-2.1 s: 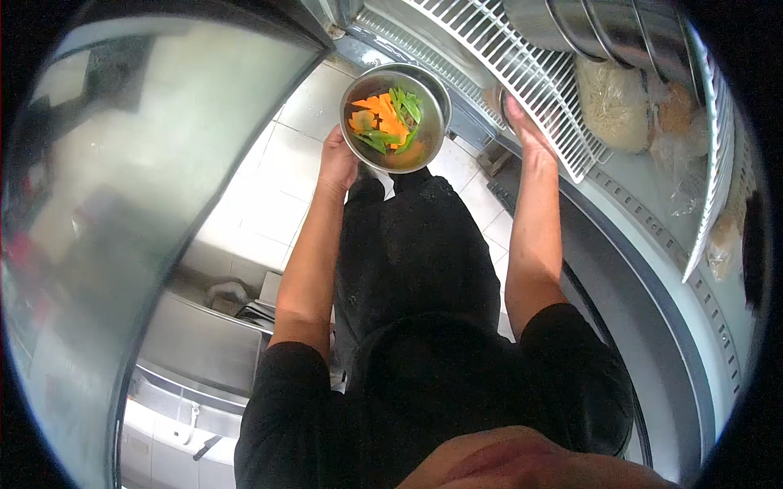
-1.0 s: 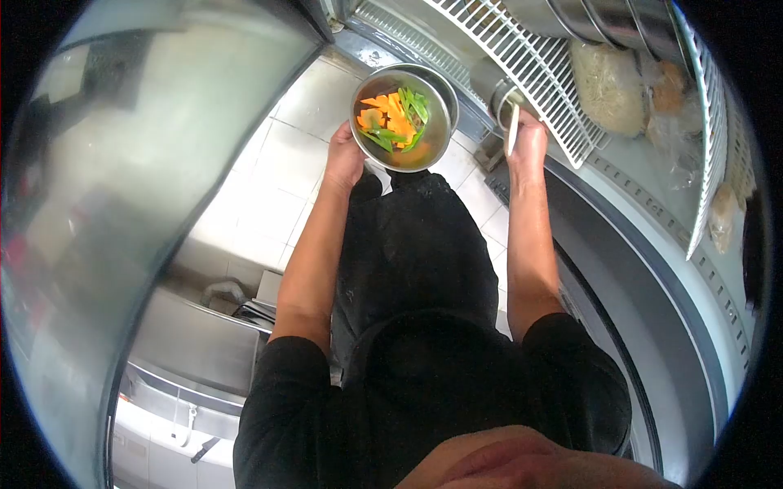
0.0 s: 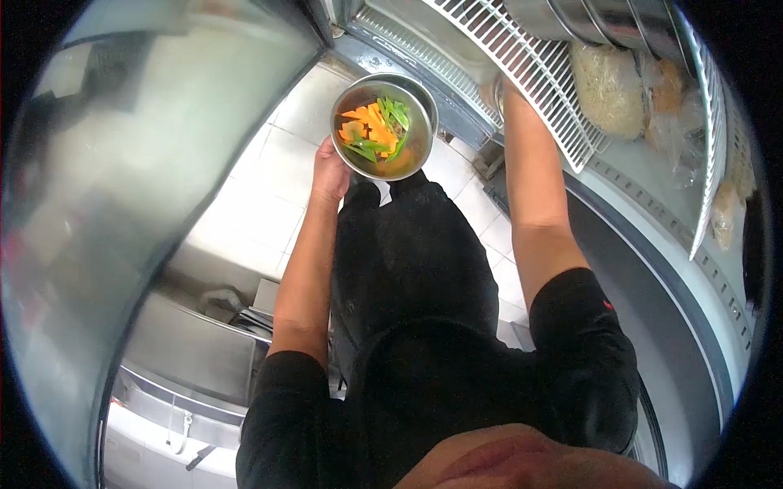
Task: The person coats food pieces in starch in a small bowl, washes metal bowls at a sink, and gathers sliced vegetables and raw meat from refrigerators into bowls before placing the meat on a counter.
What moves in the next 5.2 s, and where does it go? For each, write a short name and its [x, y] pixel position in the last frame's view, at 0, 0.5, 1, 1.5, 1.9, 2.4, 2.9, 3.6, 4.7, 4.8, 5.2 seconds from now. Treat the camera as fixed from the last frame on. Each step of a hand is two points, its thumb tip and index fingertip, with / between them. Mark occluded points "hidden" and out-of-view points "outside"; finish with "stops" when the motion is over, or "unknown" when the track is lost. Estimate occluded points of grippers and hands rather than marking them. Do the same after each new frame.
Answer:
steel bowl of mixed sliced vegetables: [382, 130] [386, 125] [386, 121] [383, 118] [383, 130] [362, 156] [368, 140] [375, 158] hidden hidden hidden
small shiny steel bowl: [416, 89] [425, 86] [422, 79] [419, 67] [423, 71] [404, 114] [412, 98] [476, 123] [341, 151] [347, 148] [398, 113]
stacked steel containers with green vegetables: [606, 21] [606, 21] [606, 21] [606, 21] [606, 21] [606, 21] [606, 21] [606, 21] [606, 21] [606, 21] outside
handful of pale vegetable strips: hidden hidden hidden [373, 130] [376, 136] [360, 156] [368, 145] [369, 189] hidden hidden hidden
left hand: [353, 140]/[356, 128] [354, 132]/[356, 121] [354, 130]/[356, 119] [348, 133]/[350, 126] [332, 153]/[335, 139] [327, 169]/[329, 153] [333, 156]/[335, 148] [304, 207]/[311, 197] [280, 219]/[263, 230] [285, 210]/[270, 219] [320, 172]/[303, 179]
right hand: [499, 45]/[500, 41] [506, 50]/[503, 47] [492, 53]/[486, 50] [399, 132]/[397, 121] [451, 130]/[441, 119] [481, 23]/[499, 11] [470, 75]/[470, 74] [449, 211]/[461, 220] [606, 116]/[625, 86] [601, 60]/[625, 54] unknown

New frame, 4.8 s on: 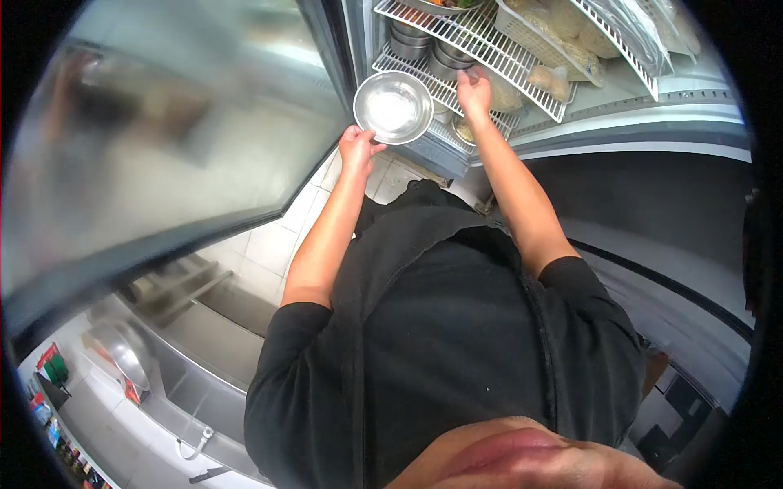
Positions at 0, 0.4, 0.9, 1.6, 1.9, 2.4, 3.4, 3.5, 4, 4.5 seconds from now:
small shiny steel bowl: [393, 108] [405, 104] [406, 127] [411, 127] [410, 126] [412, 126] [407, 121] [405, 123] [392, 137] [386, 137]
stacked steel containers with green vegetables: [451, 56] [449, 58] [454, 73] [450, 72] [452, 71] [451, 70] [439, 79] [434, 86] [430, 90] [451, 66]
steel container of red pepper pieces: hidden hidden [428, 84] [423, 81] [427, 85] [428, 84] [410, 96] [405, 102] [398, 127] [390, 131]
left hand: [372, 130]/[367, 132] [383, 124]/[377, 125] [388, 145]/[383, 146] [392, 145]/[386, 149] [390, 145]/[385, 148] [392, 144]/[388, 147] [394, 137]/[394, 130] [394, 136]/[394, 130] [379, 151]/[381, 144] [370, 156]/[371, 147]
right hand: [459, 73]/[475, 67] [474, 36]/[465, 40] [472, 87]/[467, 77] [472, 80]/[471, 68] [472, 83]/[469, 73] [475, 77]/[471, 73] [462, 83]/[456, 82] [455, 88]/[449, 88] [451, 91]/[443, 87] [460, 85]/[464, 91]

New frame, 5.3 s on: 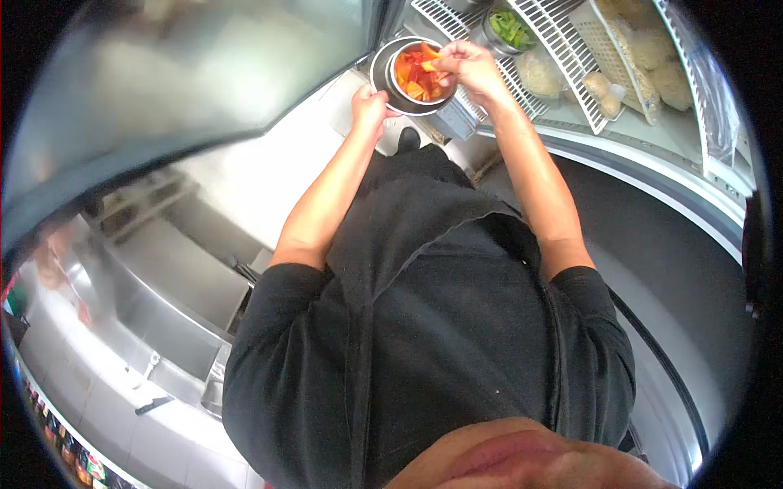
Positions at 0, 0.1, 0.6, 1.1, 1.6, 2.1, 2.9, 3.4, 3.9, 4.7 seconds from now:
small shiny steel bowl: [410, 78] [410, 74] [417, 69] [414, 68] [406, 72] [395, 81] [396, 95] [405, 86] [421, 68] [388, 93]
stacked steel containers with green vegetables: [505, 32] [505, 32] [505, 32] [498, 35] [492, 61] [440, 76] [438, 86] [448, 79] [499, 62] [495, 24]
steel container of red pepper pieces: [421, 73] [420, 70] [422, 66] [421, 64] [414, 69] [394, 84] [395, 95] [407, 85] [455, 48] hidden
few red and orange pepper pieces: [431, 62] [458, 32] outside stops
left hand: [388, 96]/[389, 84] [385, 92]/[386, 80] [388, 90]/[392, 78] [389, 88]/[393, 77] [385, 91]/[387, 83] [383, 98]/[383, 97] [384, 109]/[387, 104] [390, 99]/[394, 93] [398, 80]/[400, 73] [362, 114]/[362, 104]
right hand: [435, 60]/[439, 58] [466, 36]/[469, 33] outside [523, 44]/[517, 48] [520, 78]/[515, 69] [473, 72]/[471, 77] [457, 98]/[444, 92] [468, 102]/[447, 86] [521, 91]/[501, 66] [530, 26]/[557, 17]

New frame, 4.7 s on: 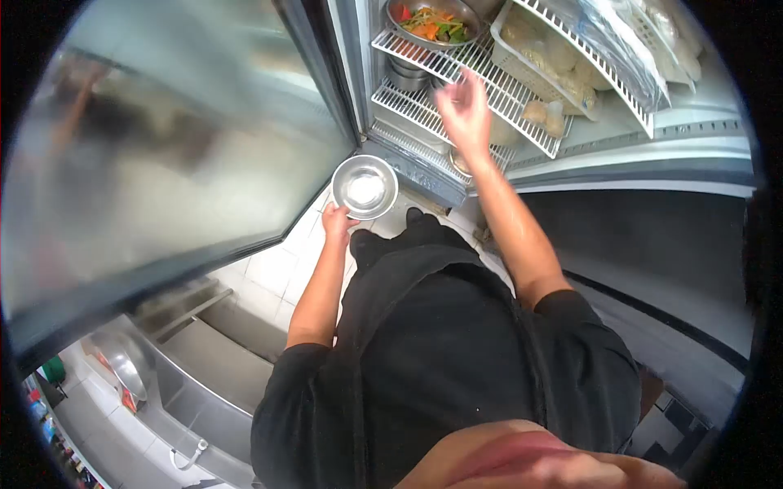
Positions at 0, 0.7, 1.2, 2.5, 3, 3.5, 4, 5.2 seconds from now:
steel bowl of mixed sliced vegetables: [433, 22] [293, 265] [158, 326] [98, 322] [98, 322] hidden hidden hidden
small shiny steel bowl: [365, 187] [309, 321] [331, 382] [307, 395] [324, 405] [414, 401] [484, 383] [507, 393]
handful of pale vegetable strips: [434, 23] [295, 256] [159, 326] hidden hidden hidden hidden hidden
few red and orange pepper pieces: [406, 13] [274, 264] [154, 330] hidden hidden hidden hidden hidden
large steel mixing bowl: [122, 369] [122, 369] [122, 369] [131, 381] [195, 392] [230, 418] stops
solid gray refrigerator door: hidden hidden hidden hidden [500, 477] [500, 477] [500, 477] [635, 341]
left hand: [346, 211]/[346, 202] [318, 337]/[316, 336] [346, 387]/[344, 388] [316, 396]/[319, 396] [334, 400]/[336, 400] [418, 389]/[421, 388] [483, 376]/[487, 374] [492, 401]/[493, 404]
right hand: [437, 94]/[461, 71] [347, 248]/[340, 240] [173, 322]/[173, 310] [123, 355]/[120, 351] [174, 379]/[177, 378] [293, 470]/[294, 473] [404, 474]/[406, 473] [628, 417]/[637, 403]

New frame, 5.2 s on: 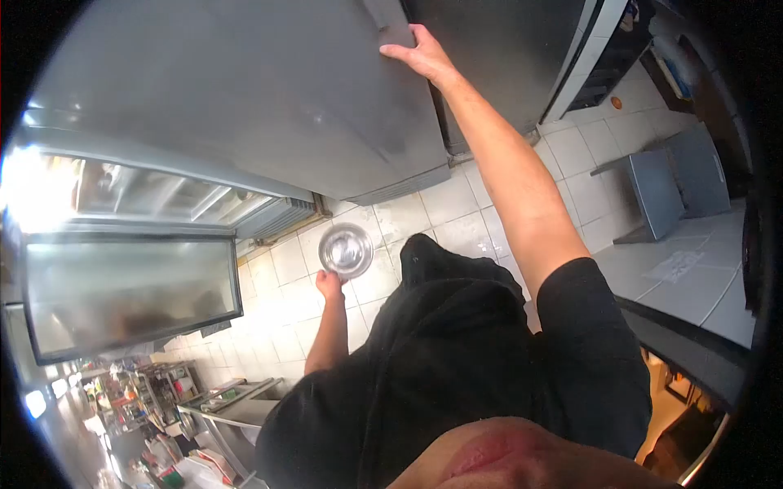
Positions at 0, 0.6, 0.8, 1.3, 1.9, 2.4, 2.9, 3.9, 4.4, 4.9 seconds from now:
small shiny steel bowl: [345, 251] [352, 293] [328, 316] [280, 362] [315, 327] [323, 302] [325, 294] [324, 295] [316, 288] [326, 301]
solid gray refrigerator door: [245, 98] [204, 219] [133, 243] stops
steel bowl of browned meat slices: hidden [243, 60] [243, 60] [243, 60] [243, 60] [237, 67] [232, 61] [201, 78] [219, 76] [226, 61]
left hand: [333, 272]/[330, 273] [355, 306]/[349, 305] [342, 322]/[340, 321] [292, 362]/[290, 365] [327, 343]/[322, 341] [330, 318]/[328, 318] [337, 313]/[332, 311] [332, 310]/[329, 311] [324, 306]/[320, 306] [339, 319]/[334, 318]
right hand: [382, 51]/[406, 29] [442, 218]/[446, 194] [448, 200]/[449, 188] [397, 170]/[398, 161] [258, 97]/[258, 89] [246, 70]/[248, 68] [235, 49]/[233, 43] [148, 36]/[146, 38] [234, 81]/[236, 76] [243, 43]/[238, 38]

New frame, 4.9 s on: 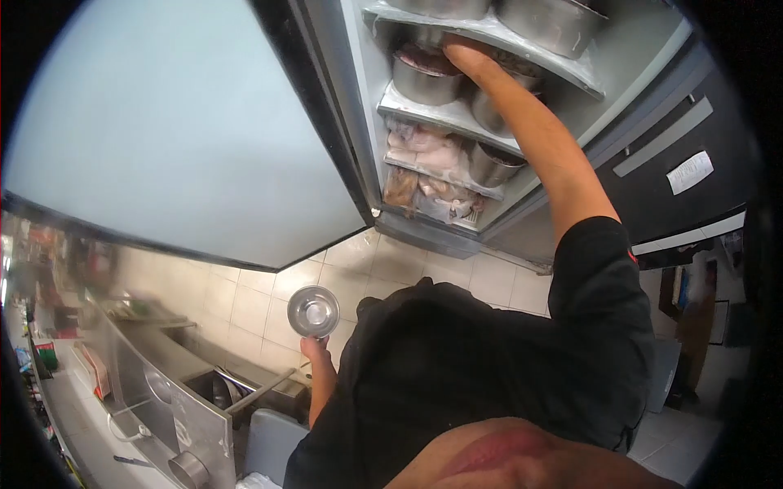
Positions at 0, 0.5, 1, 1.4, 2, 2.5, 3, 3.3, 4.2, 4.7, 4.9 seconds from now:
small shiny steel bowl: [313, 312] [313, 314] [314, 306] [322, 293] [334, 274] [325, 304] [330, 295] [339, 288] [369, 221] [372, 208] [372, 212]
steel bowl of browned meat slices: [427, 39] [427, 46] [429, 88] [464, 104] outside outside hidden hidden hidden hidden hidden
handful of raw meat pieces: hidden hidden hidden hidden hidden hidden hidden hidden [408, 79] [370, 211] [370, 216]
left hand: [317, 336]/[312, 331] [317, 337]/[313, 334] [316, 330]/[311, 325] [318, 314]/[315, 309] [326, 297]/[324, 293] [323, 322]/[319, 318] [326, 318]/[324, 314] [331, 309]/[328, 306] [355, 245]/[354, 239] [363, 232]/[359, 227] [363, 236]/[359, 230]
right hand: [457, 41]/[457, 32] [433, 53]/[453, 43] [443, 82]/[465, 78] [483, 149]/[511, 137] outside outside [428, 65]/[437, 56] [420, 68]/[425, 63] [398, 76]/[395, 74] [368, 173]/[358, 167] [390, 83]/[391, 81]

